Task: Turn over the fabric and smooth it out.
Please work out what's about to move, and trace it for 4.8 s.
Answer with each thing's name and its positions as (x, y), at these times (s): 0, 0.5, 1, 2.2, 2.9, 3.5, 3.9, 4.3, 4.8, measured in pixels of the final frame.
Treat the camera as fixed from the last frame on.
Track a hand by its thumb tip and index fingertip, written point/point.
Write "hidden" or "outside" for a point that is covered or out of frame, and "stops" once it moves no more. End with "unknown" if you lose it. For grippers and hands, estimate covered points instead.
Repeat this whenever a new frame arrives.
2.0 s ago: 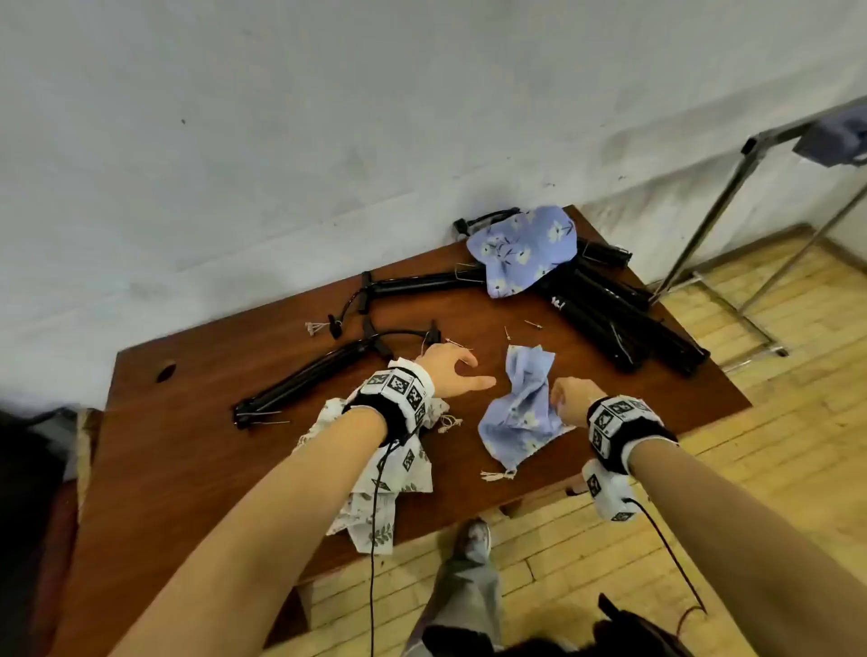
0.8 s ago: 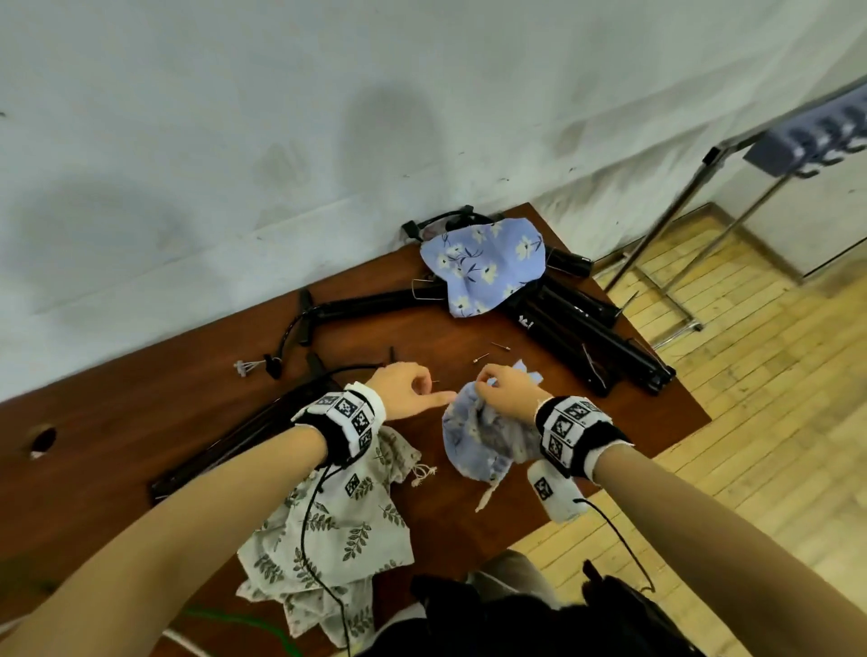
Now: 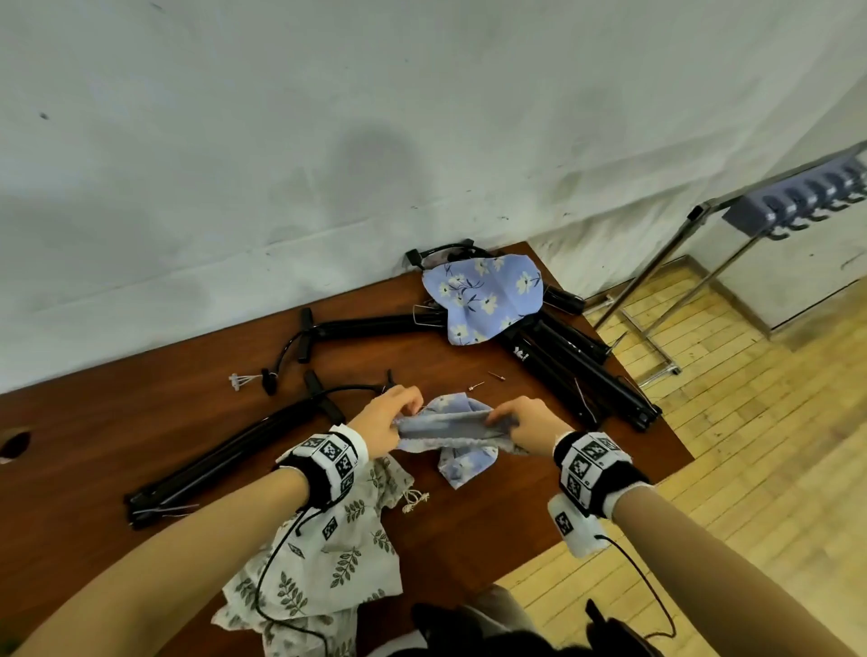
blue floral drawstring bag: (458, 433) (461, 441) (472, 446) (473, 488) (482, 492) (477, 492) (474, 486) (492, 415) (575, 449)
left hand: (388, 430)/(414, 422) (397, 432)/(403, 429) (393, 429)/(405, 436) (406, 474)/(394, 458) (430, 466)/(414, 447) (437, 458)/(424, 429) (442, 458)/(421, 443) (462, 406)/(417, 390) (502, 468)/(520, 446)
right hand: (520, 434)/(486, 432) (523, 469)/(505, 445) (522, 444)/(500, 422) (514, 425)/(503, 438) (481, 384)/(481, 381) (477, 445)/(460, 445) (499, 443)/(476, 438) (555, 413)/(566, 413) (676, 403)/(702, 418)

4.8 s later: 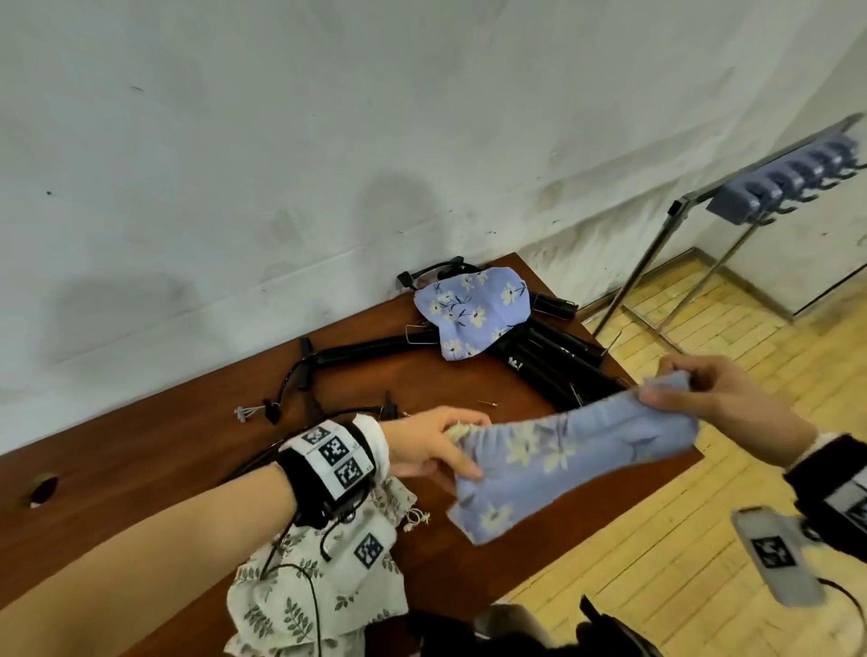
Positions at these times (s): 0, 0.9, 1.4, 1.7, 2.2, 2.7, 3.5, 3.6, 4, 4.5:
blue floral drawstring bag: (562, 454) (537, 520) stops
leaf-print drawstring bag: (322, 576) (322, 576) (325, 546) (327, 527) (375, 469) (445, 478) (458, 468) (454, 470) (420, 471) (414, 470)
metal inflation needle: (488, 404) (465, 396) (453, 391) hidden hidden hidden hidden hidden hidden hidden
left hand: (478, 477)/(494, 454) (356, 482)/(349, 459) (354, 466)/(353, 465) (362, 449)/(349, 448) (363, 487)/(352, 471) (385, 438)/(396, 462) (443, 428)/(468, 455) (429, 432)/(447, 462) (397, 440)/(404, 479) (360, 427)/(356, 418)
right hand: (640, 399)/(670, 412) (483, 404)/(484, 383) (466, 398)/(468, 401) (375, 438)/(378, 439) (412, 381)/(417, 387) (528, 387)/(529, 398) (489, 486)/(490, 488) (492, 481)/(491, 487) (443, 482)/(444, 488) (458, 437)/(462, 443)

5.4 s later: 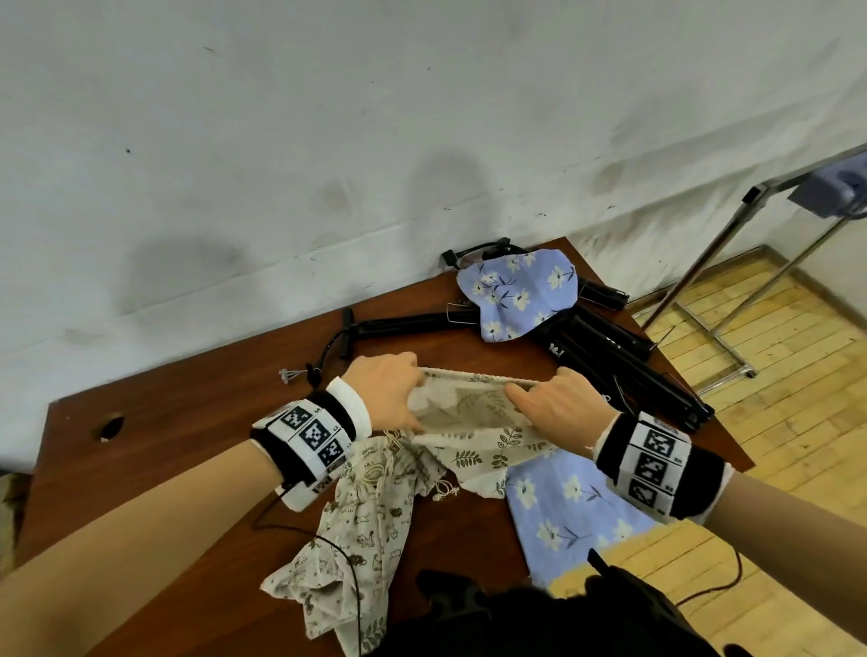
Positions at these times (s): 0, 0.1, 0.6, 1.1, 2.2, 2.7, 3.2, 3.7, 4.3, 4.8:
leaf-print drawstring bag: (471, 431) (471, 428) (464, 438) (474, 436) (613, 530) (581, 511) stops
leaf-print drawstring bag: hidden hidden hidden hidden hidden (369, 622) hidden hidden (371, 486) (389, 494)
cartoon-print drawstring bag: (352, 542) (352, 542) (352, 542) (352, 542) (352, 542) (352, 542) (352, 542) (352, 542) (395, 449) (426, 494)
left hand: (432, 426)/(413, 387) (441, 453)/(434, 389) (428, 450)/(433, 425) (444, 434)/(456, 395) (534, 470)/(510, 463) (403, 424)/(409, 414) (372, 446)/(383, 425) (381, 448)/(375, 440) (352, 438)/(330, 431) (364, 424)/(327, 446)
right hand: (548, 418)/(533, 408) (533, 406)/(520, 411) (470, 413)/(479, 415) (494, 423)/(500, 435) (640, 435)/(640, 428) (538, 402)/(526, 384) (450, 411)/(454, 404) (416, 412)/(414, 416) (391, 401)/(397, 407) (432, 409)/(435, 417)

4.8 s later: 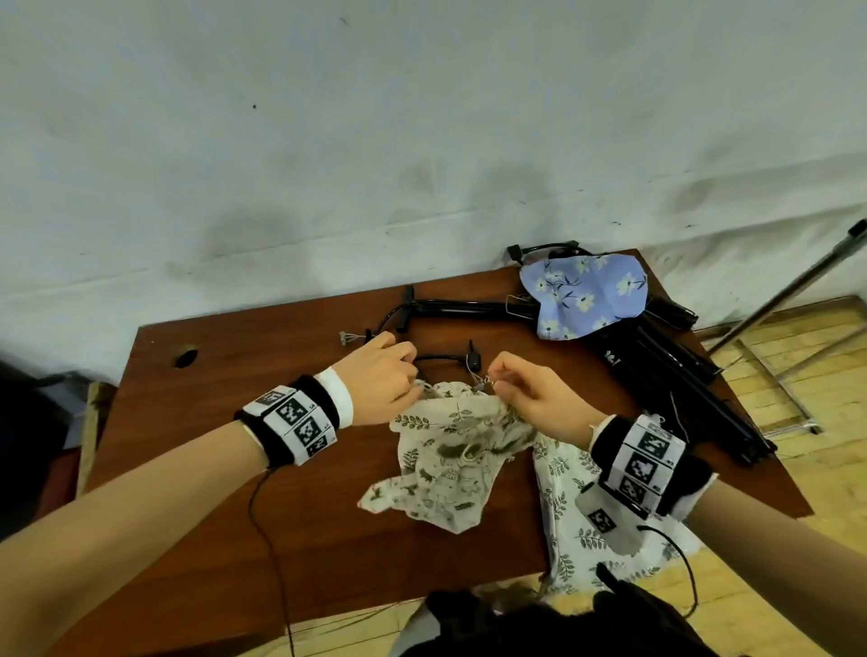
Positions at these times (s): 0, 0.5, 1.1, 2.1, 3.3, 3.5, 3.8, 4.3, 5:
leaf-print drawstring bag: (440, 454) (450, 481) (457, 481) (461, 456) (783, 513) (750, 607) (638, 560) (618, 518) (618, 518)
cartoon-print drawstring bag: (467, 467) (540, 505) (539, 502) (539, 502) (539, 502) (537, 488) (523, 467) (462, 423) (422, 430)
left hand: (426, 385)/(388, 400) (413, 412)/(408, 414) (471, 466)/(465, 422) (447, 473)/(462, 386) (551, 396)/(544, 389) (549, 424)/(534, 400) (526, 419)/(532, 416) (420, 410)/(414, 393) (414, 363)/(416, 368)
right hand: (494, 382)/(497, 389) (513, 416)/(519, 424) (526, 449)/(515, 447) (471, 444)/(456, 448) (840, 453)/(832, 441) (800, 514)/(781, 490) (673, 479)/(659, 463) (562, 387)/(554, 370) (501, 383)/(504, 386)

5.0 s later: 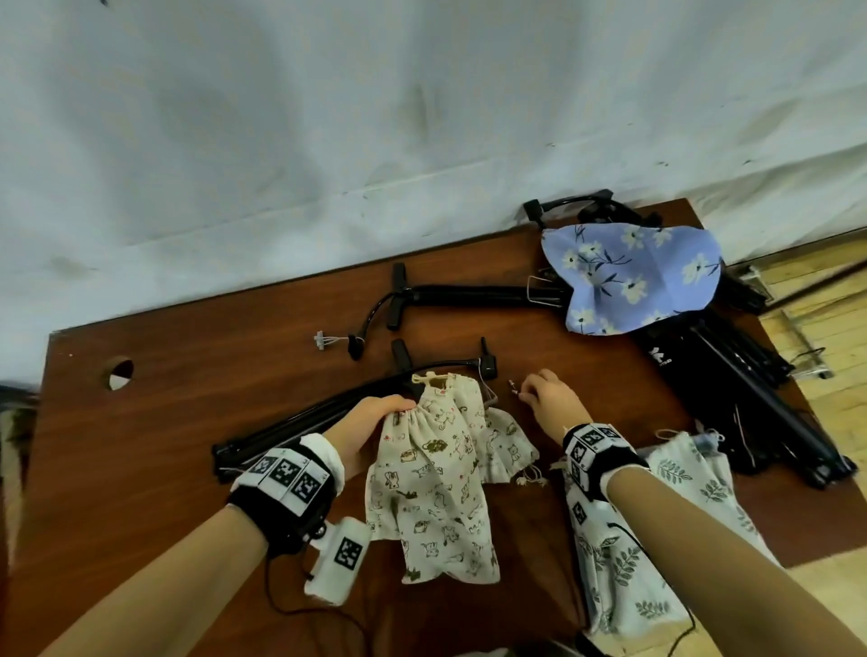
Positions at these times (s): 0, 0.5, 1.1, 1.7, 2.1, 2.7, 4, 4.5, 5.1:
cartoon-print drawstring bag: (433, 481) (465, 493) (515, 502) (520, 487) (515, 476) (575, 470) (703, 585) (645, 516) (645, 516)
cartoon-print drawstring bag: (507, 447) (507, 447) (507, 447) (507, 447) (507, 447) (507, 447) (507, 447) (507, 447) (434, 458)
left hand: (419, 404)/(424, 416) (505, 419)/(445, 444) (481, 453)/(435, 457) (507, 531)/(510, 467) (489, 533)/(499, 455) (538, 524)/(568, 427) (646, 578)/(640, 570) (463, 405)/(460, 388) (462, 424)/(459, 385)
right hand: (523, 392)/(526, 394) (498, 390)/(495, 404) (634, 481)/(614, 470) (591, 499)/(576, 484) (567, 463)/(566, 458) (692, 512)/(682, 497) (849, 611)/(857, 617) (648, 424)/(638, 386) (522, 380)/(529, 379)

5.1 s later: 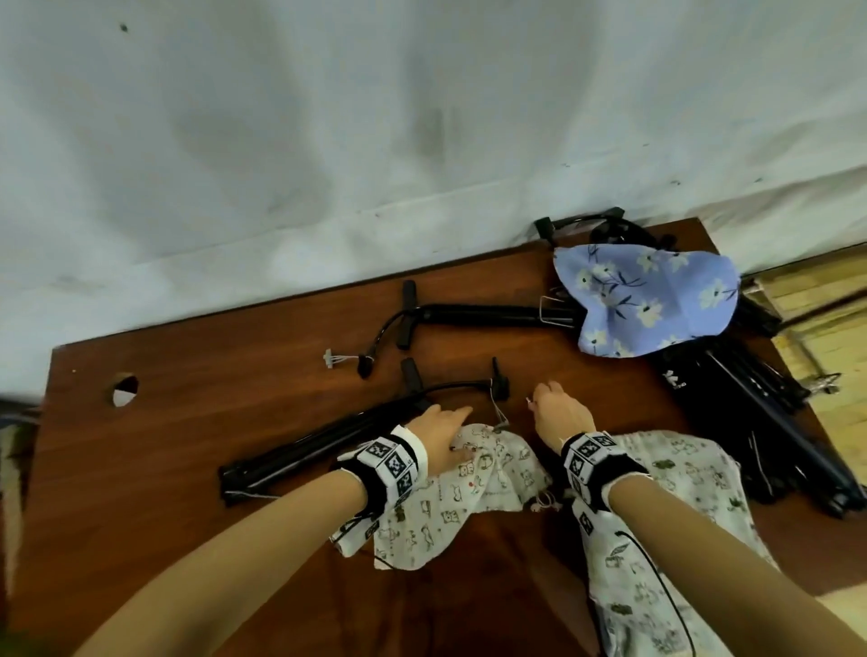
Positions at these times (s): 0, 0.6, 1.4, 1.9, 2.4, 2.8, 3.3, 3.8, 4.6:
cartoon-print drawstring bag: (454, 494) (517, 445) (666, 614) outside (648, 598) outside outside (636, 623) outside
left hand: (474, 449)/(470, 407) (468, 423)/(497, 396) (634, 397)/(637, 382) (603, 403)/(665, 437) (520, 491)/(516, 460) (527, 529)/(512, 524) (572, 576)/(490, 580) (530, 556)/(533, 493) (513, 568)/(565, 493)
right hand: (533, 401)/(540, 400) (585, 401)/(574, 400) (669, 386)/(658, 402) (673, 426)/(666, 439) (647, 484)/(645, 461) (669, 532)/(644, 501) (643, 566)/(615, 542) (665, 529)/(641, 504) (691, 514)/(672, 525)

